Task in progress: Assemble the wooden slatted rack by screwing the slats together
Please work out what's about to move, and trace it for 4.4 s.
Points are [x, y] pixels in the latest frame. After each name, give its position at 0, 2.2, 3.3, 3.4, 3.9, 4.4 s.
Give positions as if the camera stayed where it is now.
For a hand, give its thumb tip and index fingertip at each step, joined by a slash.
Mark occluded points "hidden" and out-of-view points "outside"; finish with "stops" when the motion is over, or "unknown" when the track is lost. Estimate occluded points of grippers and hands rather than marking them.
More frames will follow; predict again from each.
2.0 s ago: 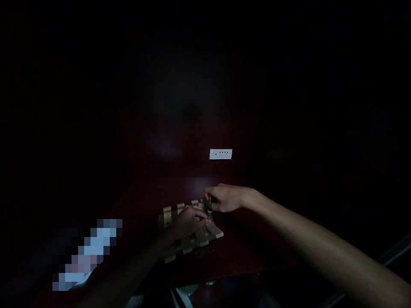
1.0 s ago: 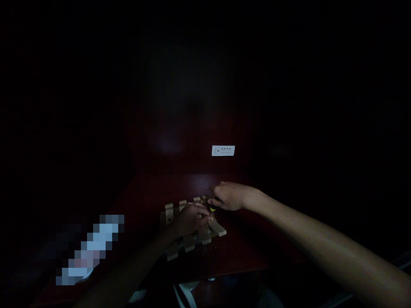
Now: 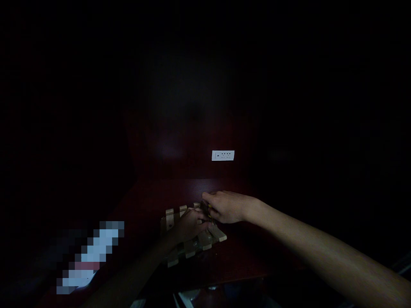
left hand: [210, 223]/[214, 226] [205, 228]/[212, 220] [204, 232]/[211, 222] [204, 231]/[211, 222] [209, 227]/[216, 225] [210, 227]/[216, 228]
right hand: [209, 212]/[206, 207] [216, 220]/[206, 221] [211, 223]/[208, 221] [211, 223]/[208, 221] [212, 224]/[208, 220] [216, 215]/[214, 215]

